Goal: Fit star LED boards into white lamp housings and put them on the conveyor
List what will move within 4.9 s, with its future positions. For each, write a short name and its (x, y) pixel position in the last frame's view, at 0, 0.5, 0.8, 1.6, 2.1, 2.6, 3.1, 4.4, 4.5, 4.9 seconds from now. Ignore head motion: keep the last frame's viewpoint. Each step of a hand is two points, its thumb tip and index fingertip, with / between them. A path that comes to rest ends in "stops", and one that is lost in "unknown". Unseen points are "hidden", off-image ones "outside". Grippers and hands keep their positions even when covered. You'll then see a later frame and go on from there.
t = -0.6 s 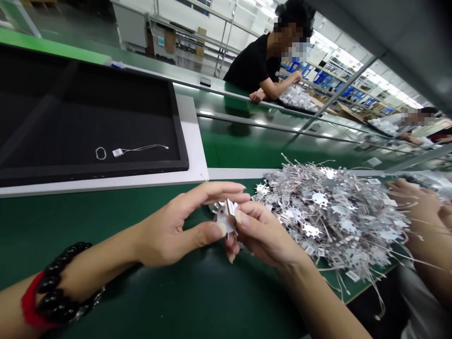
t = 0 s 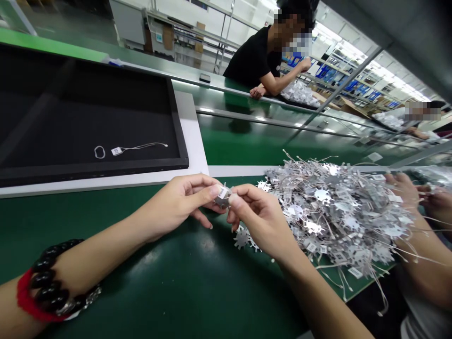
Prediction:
star LED board with wire: (223, 196) (224, 195) (225, 199) (221, 193) (224, 197) (226, 198) (223, 204) stops
left hand: (232, 187)/(227, 196) (228, 194)/(229, 190) (229, 198)/(238, 195) (213, 194)/(226, 190) (230, 196)/(233, 190) (230, 202)/(230, 197) (229, 211)/(239, 203) (230, 201)/(232, 200) stops
right hand: (222, 198)/(225, 203) (231, 192)/(229, 202) (234, 198)/(230, 208) (233, 198)/(224, 200) (231, 194)/(232, 209) (229, 192)/(235, 210) (224, 195)/(232, 216) (225, 216)/(222, 209) (224, 214)/(221, 210) (219, 217)/(221, 194)

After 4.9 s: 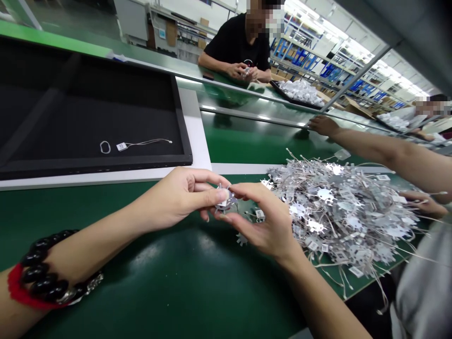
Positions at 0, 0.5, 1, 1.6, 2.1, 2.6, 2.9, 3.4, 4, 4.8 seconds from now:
white round lamp housing: hidden hidden hidden hidden (223, 198) (223, 198) (210, 211) (217, 234) (217, 212) (211, 182)
star LED board with wire: (226, 199) (227, 199) (227, 195) (226, 197) (228, 194) (232, 183) (228, 192) (229, 225) (277, 195) (267, 187)
left hand: (235, 199)/(235, 195) (239, 198)/(234, 193) (240, 197)/(238, 189) (233, 198)/(233, 189) (226, 191)/(225, 177) (222, 210)/(225, 182) (223, 226)/(229, 181) (229, 267)/(239, 177) (238, 238)/(238, 203) (234, 212)/(213, 162)
right hand: (223, 213)/(226, 190) (225, 210)/(226, 191) (230, 210)/(222, 201) (230, 199)/(226, 197) (234, 192)/(233, 198) (238, 182)/(236, 191) (235, 189)/(232, 198) (232, 214)/(227, 226) (264, 198)/(256, 202) (256, 186)/(244, 192)

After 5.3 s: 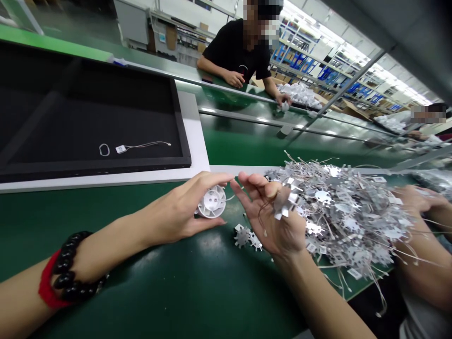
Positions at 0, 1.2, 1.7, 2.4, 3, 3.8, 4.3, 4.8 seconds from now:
white round lamp housing: (211, 202) (213, 205) (214, 206) (212, 204) (209, 200) (196, 179) (210, 201) (210, 202)
star LED board with wire: (284, 202) (216, 204) (217, 203) (212, 202) (204, 198) (193, 176) (209, 198) (209, 198)
left hand: (223, 219)/(235, 178) (223, 218)/(235, 181) (223, 218)/(239, 183) (222, 216)/(233, 196) (222, 218)/(220, 199) (211, 194)/(207, 164) (229, 217)/(224, 169) (233, 218)/(225, 170)
right hand: (277, 196)/(269, 198) (224, 198)/(228, 212) (225, 195)/(232, 211) (224, 200)/(228, 210) (225, 205)/(229, 219) (227, 197)/(224, 202) (210, 216)/(211, 191) (211, 218)/(210, 197)

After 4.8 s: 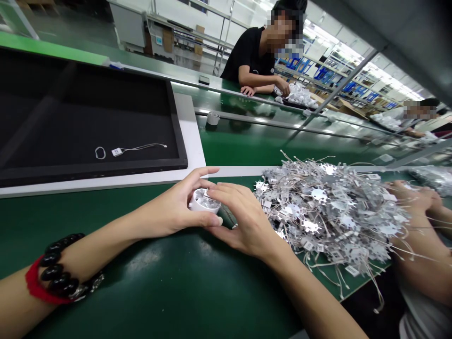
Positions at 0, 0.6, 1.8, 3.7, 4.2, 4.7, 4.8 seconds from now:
white round lamp housing: (204, 202) (217, 197) (216, 200) hidden hidden hidden hidden
star LED board with wire: (205, 199) (218, 194) (217, 199) hidden hidden hidden hidden
left hand: (228, 218)/(221, 170) (220, 192)/(223, 170) (224, 205)/(221, 185) unknown
right hand: (208, 218)/(206, 198) (222, 207)/(215, 198) (220, 203)/(224, 181) unknown

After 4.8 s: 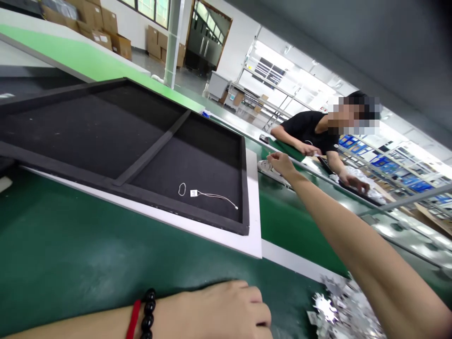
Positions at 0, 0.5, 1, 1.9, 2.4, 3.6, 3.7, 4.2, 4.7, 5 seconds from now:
white round lamp housing: (265, 167) (289, 244) (283, 330) outside (290, 337) (292, 323) (296, 330) (283, 318) (282, 320) (281, 323)
star LED board with wire: outside outside outside outside outside (334, 338) outside (299, 329) (293, 324) (291, 323)
left hand: outside (300, 334)/(272, 237) outside/(290, 298) outside outside/(303, 325) outside/(285, 293) outside/(288, 301) outside/(282, 293) outside/(279, 301) outside/(278, 303)
right hand: (264, 155)/(266, 153) (305, 231)/(310, 240) (311, 310)/(313, 324) (304, 315)/outside outside (348, 331)/outside (345, 332)/outside (312, 319)/(312, 338) outside/(302, 325) outside/(300, 331)

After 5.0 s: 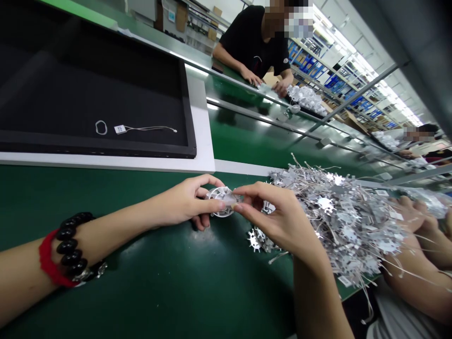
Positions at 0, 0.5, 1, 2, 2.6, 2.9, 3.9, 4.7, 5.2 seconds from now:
white round lamp housing: (222, 202) (220, 197) (216, 184) (219, 204) (206, 198) (204, 194) (207, 206) stops
star LED board with wire: (230, 199) (231, 196) (249, 195) (228, 194) (230, 187) (235, 197) (251, 187) (227, 193) (227, 187)
left hand: (231, 207)/(223, 193) (232, 196)/(222, 186) (223, 178)/(217, 177) (229, 184)/(239, 194) (223, 181)/(221, 193) (222, 177)/(219, 188) (231, 191)/(223, 201) (236, 197)/(220, 207) (233, 193)/(221, 205)
right hand: (233, 205)/(231, 198) (255, 184)/(256, 194) (284, 172)/(284, 182) (265, 167)/(262, 173) (257, 169)/(266, 151) (264, 169)/(261, 168) (255, 172)/(250, 172) (223, 203)/(222, 192) (229, 187)/(236, 194)

